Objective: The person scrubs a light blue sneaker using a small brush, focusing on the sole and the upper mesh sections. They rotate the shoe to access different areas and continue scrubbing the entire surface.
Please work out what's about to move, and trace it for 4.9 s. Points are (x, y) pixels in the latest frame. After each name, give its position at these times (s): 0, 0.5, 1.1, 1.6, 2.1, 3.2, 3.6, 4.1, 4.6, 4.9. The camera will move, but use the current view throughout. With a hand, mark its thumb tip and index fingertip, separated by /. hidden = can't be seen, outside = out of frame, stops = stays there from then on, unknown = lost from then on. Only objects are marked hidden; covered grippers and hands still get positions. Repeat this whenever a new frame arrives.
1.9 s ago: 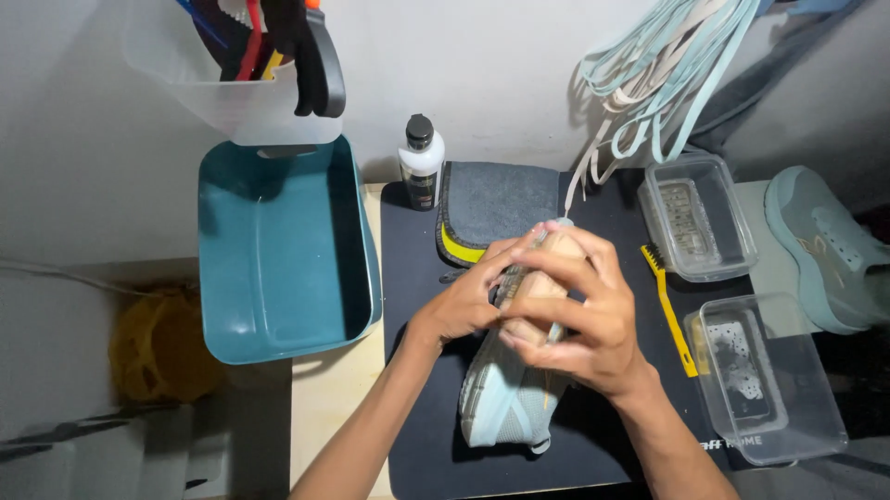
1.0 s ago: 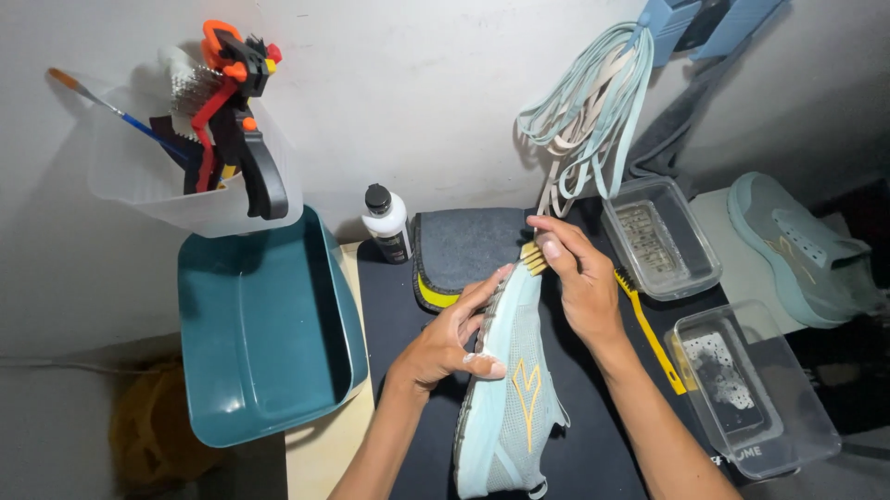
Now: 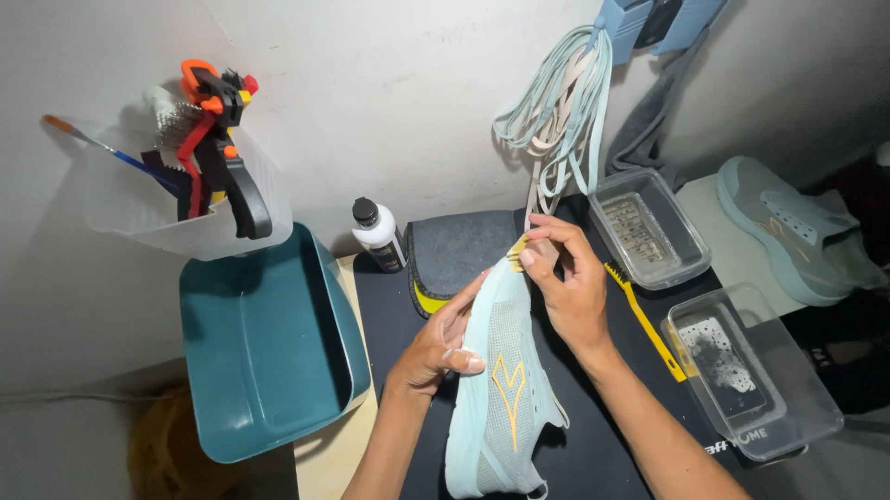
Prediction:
light blue sneaker: (501, 381) (495, 378) (498, 377) (505, 382) (514, 389) (515, 393) (505, 400) (503, 379) stops
wooden scrub brush with yellow bristles: (534, 253) (532, 260) (532, 262) (539, 259) (541, 258) (538, 258) (514, 297) (551, 262) (544, 267) (527, 280)
left hand: (483, 365)/(489, 267) (474, 361)/(482, 263) (481, 360)/(485, 262) (495, 374)/(497, 273) (514, 391)/(508, 279) (511, 390)/(504, 283) (502, 376)/(501, 280) (480, 365)/(503, 282) (483, 363)/(499, 266) (484, 361)/(496, 260)
right hand: (521, 252)/(530, 236) (517, 258)/(526, 244) (520, 253)/(522, 238) (530, 243)/(524, 231) (530, 237)/(518, 229) (515, 259)/(520, 242) (480, 325)/(484, 293) (560, 245)/(540, 243) (525, 264)/(537, 246) (491, 296)/(518, 270)

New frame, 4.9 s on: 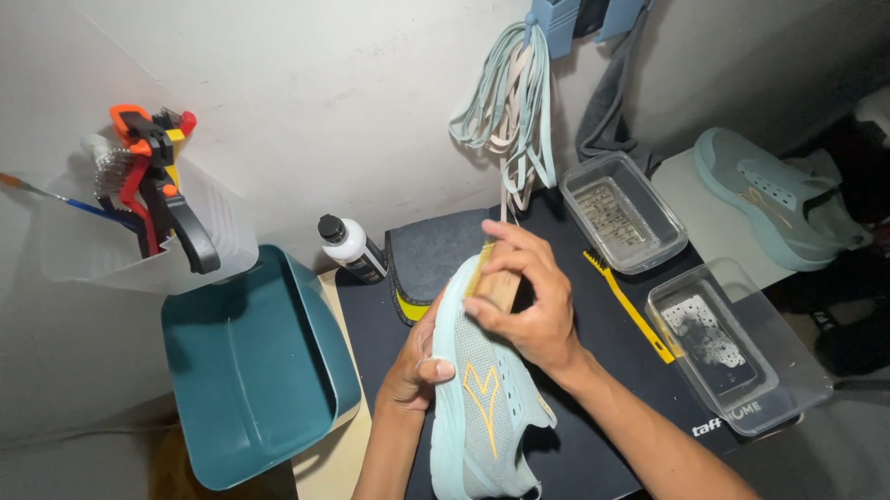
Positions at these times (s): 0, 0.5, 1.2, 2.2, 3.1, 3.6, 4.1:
light blue sneaker: (483, 383) (483, 392) (485, 391) (497, 404) (478, 405) stops
wooden scrub brush with yellow bristles: (496, 282) (479, 304) (502, 285) (489, 297) (494, 390) (499, 391) (505, 372)
left hand: (461, 367)/(469, 263) (466, 360)/(464, 261) (466, 363)/(480, 282) (490, 374)/(483, 290) (476, 340)/(481, 278) (475, 341)/(483, 287) (480, 340)/(488, 288)
right hand: (462, 301)/(487, 272) (441, 335)/(467, 301) (469, 302)/(473, 267) (453, 322)/(465, 290) (465, 441)/(472, 403) (475, 449)/(481, 405) (470, 422)/(483, 391)

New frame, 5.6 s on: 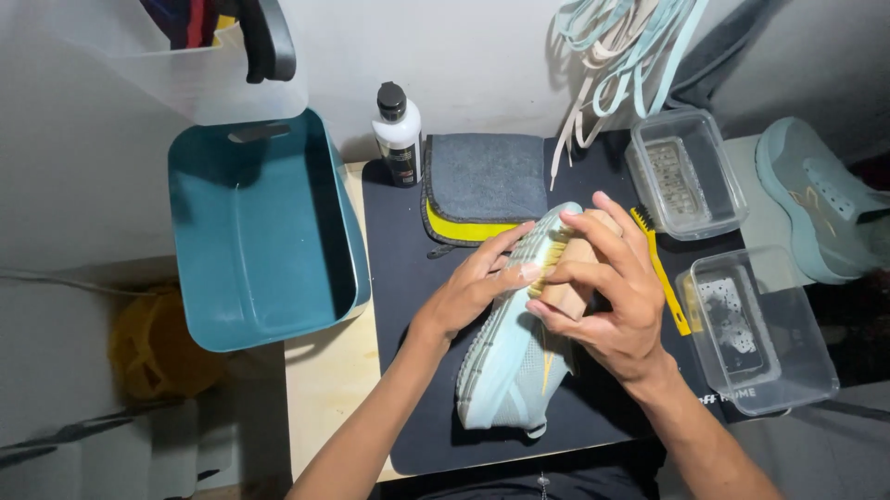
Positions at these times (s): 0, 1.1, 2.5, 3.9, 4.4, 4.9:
light blue sneaker: (515, 331) (530, 336) (509, 274) (516, 276) (510, 248) (546, 264)
wooden scrub brush with yellow bristles: (572, 265) (593, 198) (589, 243) (593, 258) (637, 248) (675, 322)
left hand: (530, 268)/(536, 224) (519, 330)/(538, 233) (518, 237)/(447, 195) (475, 207)/(497, 204) (481, 246)/(485, 224) (556, 262)/(503, 221)
right hand: (529, 300)/(554, 273) (636, 178)/(604, 178) (632, 201)/(574, 227) (612, 214)/(559, 248) (703, 242)/(636, 224) (730, 342)/(676, 284)

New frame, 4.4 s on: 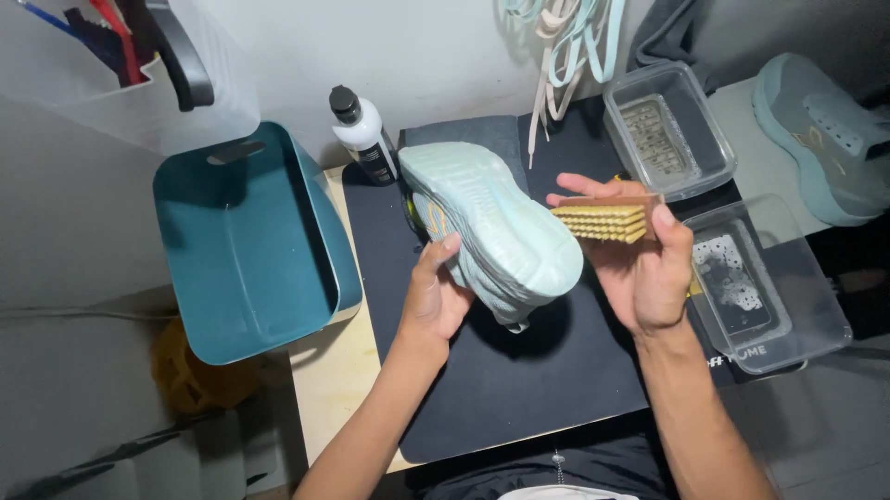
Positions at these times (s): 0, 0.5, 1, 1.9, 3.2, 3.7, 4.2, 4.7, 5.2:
light blue sneaker: (489, 233) (515, 245) (521, 291) (542, 265) (505, 264) (536, 275) (543, 281) (536, 283) (535, 288)
wooden scrub brush with yellow bristles: (604, 218) (648, 288) (665, 320) (676, 379) (637, 337) (636, 361) (629, 381) (635, 383) (654, 364)
left hand: (458, 235)/(464, 213) (517, 242)/(472, 208) (527, 371)/(497, 355) (552, 298)/(547, 260) (581, 312)/(599, 288) (595, 328)/(605, 310) (596, 341)/(609, 322) (578, 345)/(600, 331) (588, 351)/(591, 332)
right hand: (667, 205)/(600, 194) (703, 302)/(648, 250) (721, 304)/(635, 274) (709, 414)/(667, 354) (611, 391)/(612, 348) (581, 395)/(590, 382) (576, 420)/(573, 401) (591, 448)/(590, 431) (616, 425)/(614, 406)

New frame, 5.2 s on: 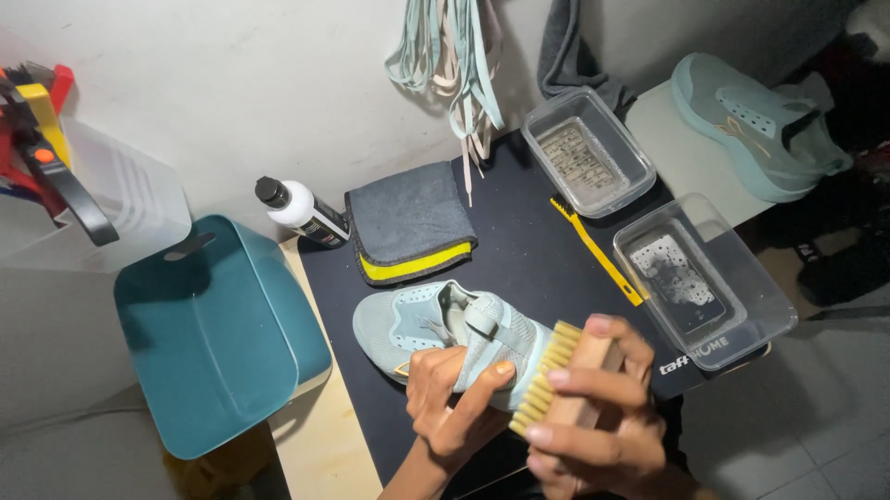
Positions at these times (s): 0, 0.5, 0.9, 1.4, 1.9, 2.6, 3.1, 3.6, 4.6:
light blue sneaker: (448, 333) (456, 344) (452, 353) (451, 355) (452, 346) (450, 326) (455, 328) (459, 330) (463, 334)
wooden scrub brush with yellow bristles: (567, 386) (539, 441) (566, 359) (558, 350) (555, 359) (532, 410) (542, 405) (554, 403) (581, 389)
left hand: (505, 384)/(505, 366) (488, 387)/(491, 380) (482, 390)/(480, 392) (482, 393)/(487, 394) (503, 393)/(504, 390) (514, 380)/(518, 356) (502, 388)/(512, 355) (505, 384)/(510, 355) (510, 404)/(510, 369)
right hand: (541, 453)/(534, 435) (551, 491)/(536, 449) (583, 380)/(554, 353) (566, 352)/(530, 328) (556, 364)/(521, 336) (502, 493)/(470, 448) (498, 496)/(469, 443) (509, 466)/(490, 439) (549, 454)/(539, 428)

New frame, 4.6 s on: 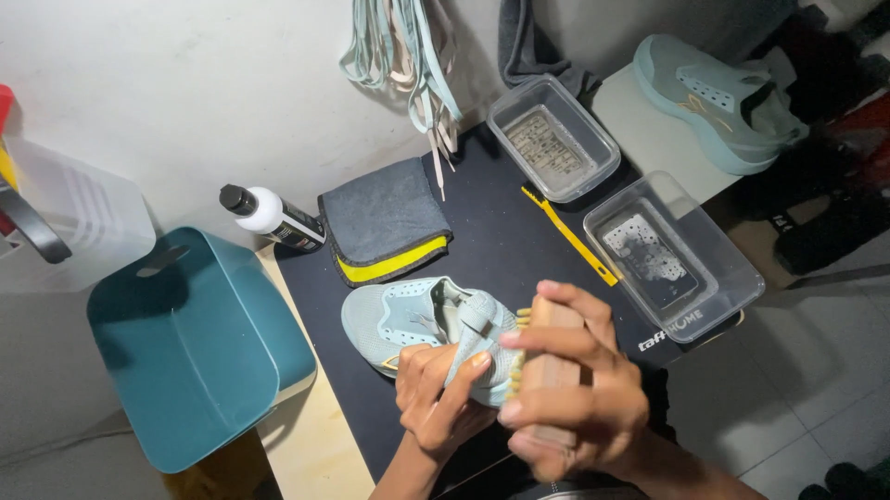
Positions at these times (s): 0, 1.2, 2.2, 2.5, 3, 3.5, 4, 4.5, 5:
light blue sneaker: (434, 328) (440, 338) (429, 331) (450, 348) (447, 359) (462, 359) (475, 362) (388, 390) (390, 390)
wooden scrub brush with yellow bristles: (547, 372) (545, 329) (529, 371) (524, 324) (535, 381) (505, 329) (505, 313) (507, 279) (470, 315)
left hand: (483, 393)/(482, 359) (477, 385)/(466, 367) (470, 386)/(477, 362) (486, 408)/(463, 385) (437, 439)/(423, 409) (450, 425)/(416, 394) (466, 424)/(441, 387) (441, 457)/(335, 486) (344, 471)/(350, 426)
right hand: (518, 438)/(509, 414) (549, 337)/(532, 320) (496, 434)/(503, 417) (549, 318)/(525, 307) (548, 435)/(528, 406) (515, 333)/(488, 317) (493, 313)/(480, 299) (515, 256)/(493, 254) (470, 285)/(437, 277)

